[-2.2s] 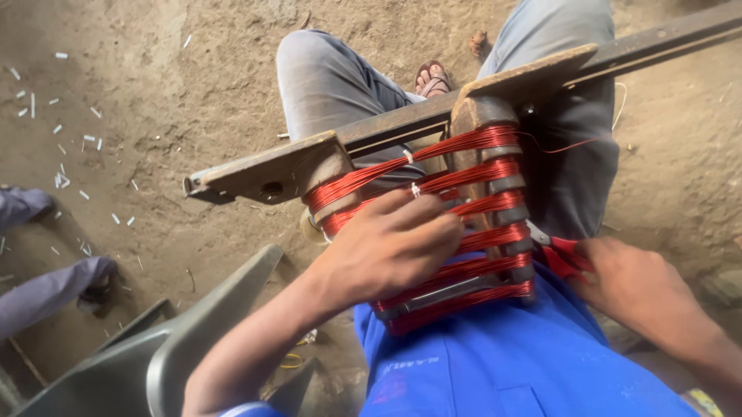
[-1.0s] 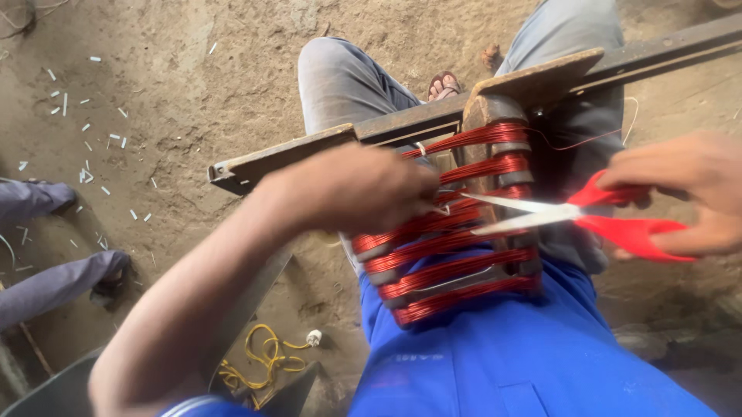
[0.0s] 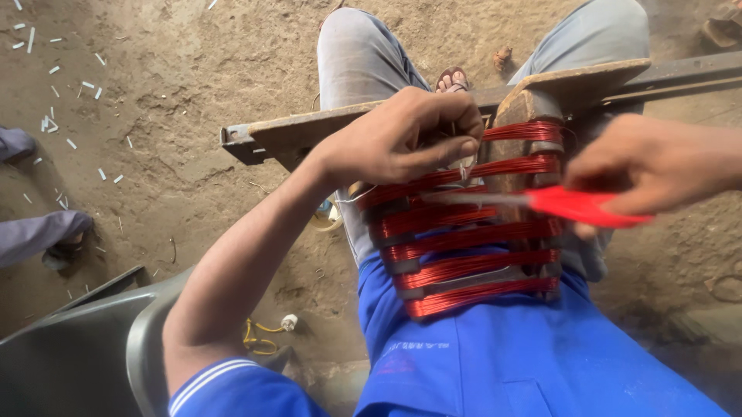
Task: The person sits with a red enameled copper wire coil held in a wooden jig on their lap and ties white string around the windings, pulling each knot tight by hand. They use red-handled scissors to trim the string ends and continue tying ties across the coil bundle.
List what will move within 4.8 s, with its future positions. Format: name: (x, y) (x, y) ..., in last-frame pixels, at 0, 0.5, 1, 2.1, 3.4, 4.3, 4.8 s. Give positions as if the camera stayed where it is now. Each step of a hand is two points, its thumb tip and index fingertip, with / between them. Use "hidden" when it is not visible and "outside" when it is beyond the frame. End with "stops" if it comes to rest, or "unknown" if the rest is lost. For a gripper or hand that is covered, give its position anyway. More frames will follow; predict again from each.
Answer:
red-handled scissors: (545, 202) (592, 269) (612, 296) stops
white string: (466, 166) (441, 124) (518, 200) (581, 286) (479, 315) (483, 311) (483, 308)
left hand: (471, 151)/(460, 145) (420, 136)/(424, 133) (492, 222)/(491, 205) (520, 372)/(543, 276) (454, 257)/(476, 242) (448, 264)/(460, 249) (441, 267)/(447, 250)
right hand: (592, 237)/(577, 223) (604, 301)/(601, 273) (532, 260)/(540, 206) (625, 335)/(599, 317) (511, 253)/(486, 224) (477, 239)/(469, 214) (480, 238)/(469, 219)

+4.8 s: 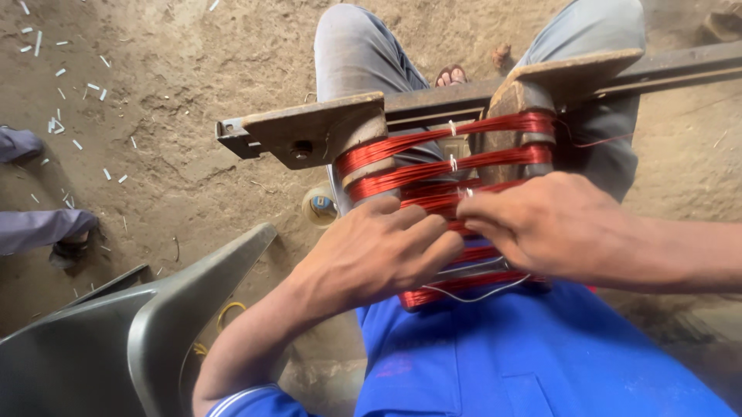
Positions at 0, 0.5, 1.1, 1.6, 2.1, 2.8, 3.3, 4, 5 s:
white string: (475, 300) (496, 290) (501, 287) (485, 293) (454, 280) (469, 234) (478, 232) (494, 283) (538, 244)
left hand: (433, 259)/(439, 242) (463, 259)/(445, 250) (440, 266)/(462, 245) (444, 262)/(458, 248) (468, 233)/(484, 181) (460, 237)/(462, 212) (457, 257)/(470, 239) (486, 239)/(489, 231) (469, 228)/(464, 212)
right hand: (474, 231)/(463, 212) (485, 226)/(489, 236) (473, 230)/(471, 232) (470, 231)/(469, 212) (503, 281)/(483, 256) (486, 241)/(476, 222) (497, 245)/(486, 247) (525, 312)/(513, 308) (498, 257)/(497, 206)

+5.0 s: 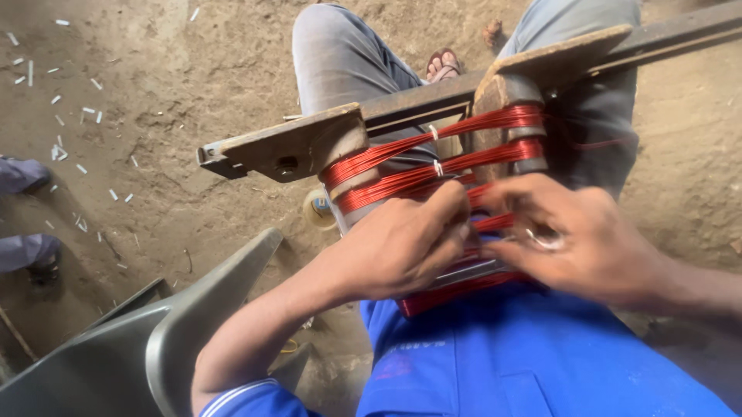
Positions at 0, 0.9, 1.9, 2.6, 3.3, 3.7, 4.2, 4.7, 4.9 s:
red-handled scissors: (592, 252) (592, 252) (592, 252) (592, 252) (592, 252) (592, 252) (578, 243) (741, 226) (700, 227)
white string: (536, 240) (483, 218) (475, 203) (470, 226) (454, 260) (438, 269) (425, 300) (412, 300) (415, 274)
left hand: (461, 232)/(455, 215) (444, 262)/(453, 240) (458, 253)/(436, 228) (446, 297)/(434, 288) (418, 375)/(442, 294) (234, 252)/(219, 265) (437, 250)/(452, 234) (423, 248)/(432, 234) (441, 236)/(428, 236)
right hand: (497, 254)/(492, 201) (499, 178)/(509, 176) (465, 234)/(476, 221) (488, 235)/(511, 235) (512, 410)/(468, 378) (587, 230)/(600, 208) (574, 292)/(572, 245) (663, 285)/(653, 240) (660, 272)/(647, 219)

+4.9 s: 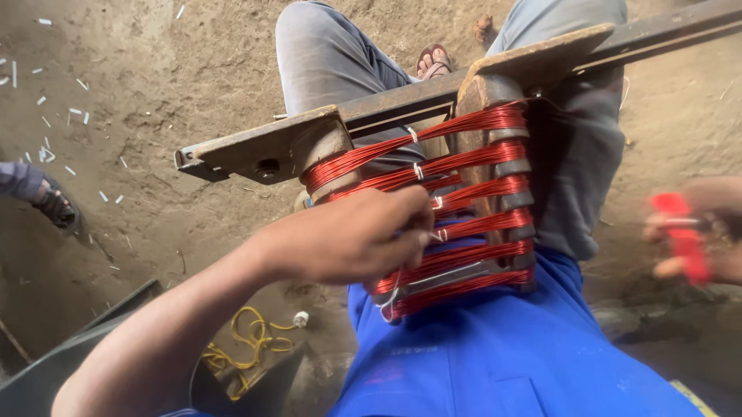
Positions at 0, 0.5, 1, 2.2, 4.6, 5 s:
red-handled scissors: (679, 232) (562, 234) (534, 226) (548, 242) (569, 237) (569, 237)
white string: (400, 278) (439, 226) (374, 296) (429, 243) (362, 139) (518, 260)
left hand: (424, 240)/(412, 240) (428, 216)/(418, 204) (435, 211)/(431, 209) (408, 258)/(404, 229) unknown
right hand: (648, 270)/(635, 217) (604, 279)/(582, 222) (567, 278)/(560, 217) (577, 277)/(561, 247) (368, 120)/(343, 115) (599, 157)/(580, 129)

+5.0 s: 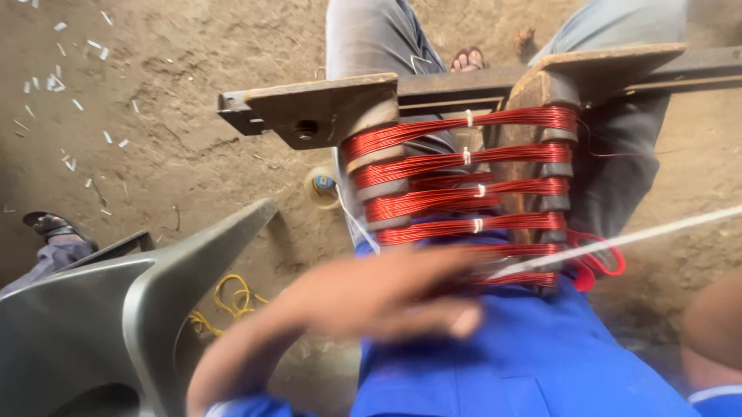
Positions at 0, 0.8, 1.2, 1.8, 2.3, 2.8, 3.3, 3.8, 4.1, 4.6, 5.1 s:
white string: (545, 262) (471, 260) (501, 282) (492, 281) (470, 278) (488, 282) (480, 232) (500, 284) (497, 281) (468, 292) (472, 240)
left hand: (490, 323)/(514, 271) (436, 282)/(445, 260) (472, 291)/(502, 261) (438, 255)/(464, 229) (427, 285)/(459, 258) (456, 283)/(477, 252) (466, 237)/(464, 227) (465, 288)/(466, 265) (455, 282)/(466, 270) (465, 280)/(469, 226) (458, 261)/(460, 230)
right hand: (645, 174)/(631, 144) (517, 267)/(510, 248) (509, 255)/(500, 260) (512, 271)/(493, 237) (481, 268)/(470, 242) (491, 260)/(471, 241) (518, 285)/(486, 246) (494, 253)/(465, 250) (504, 268)/(482, 241) (491, 296)/(477, 275) (486, 268)/(488, 242)

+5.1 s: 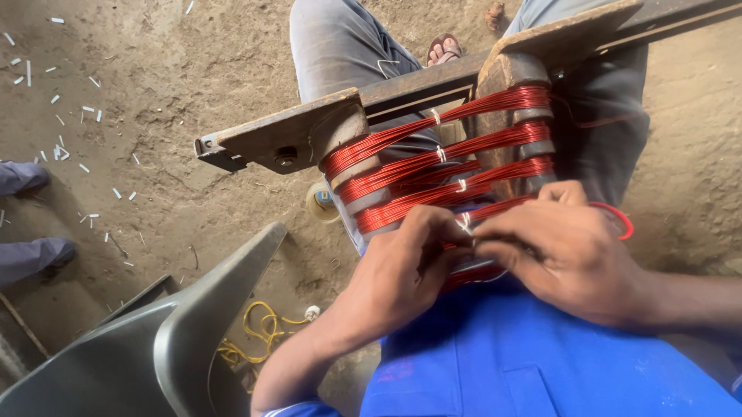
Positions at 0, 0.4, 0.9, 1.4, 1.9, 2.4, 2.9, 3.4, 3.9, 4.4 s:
white string: (468, 233) (480, 248) (485, 262) (500, 259) (485, 259) (499, 268) (486, 246) (482, 253) (475, 247) (469, 241)
left hand: (458, 256)/(454, 225) (483, 286)/(461, 249) (458, 244)/(446, 248) (469, 280)/(477, 260) (454, 240)/(446, 233) (469, 274)/(465, 257) (453, 282)/(466, 257) (447, 257)/(470, 232) (493, 232)/(487, 186) (468, 263)/(459, 228)
right hand: (488, 258)/(485, 232) (491, 263)/(491, 253) (501, 295)/(522, 285) (514, 323)/(517, 312) (510, 360)/(523, 330) (499, 256)/(487, 235) (493, 218)/(499, 209) (503, 262)/(491, 231) (500, 252)/(491, 233) (485, 250)/(484, 234)

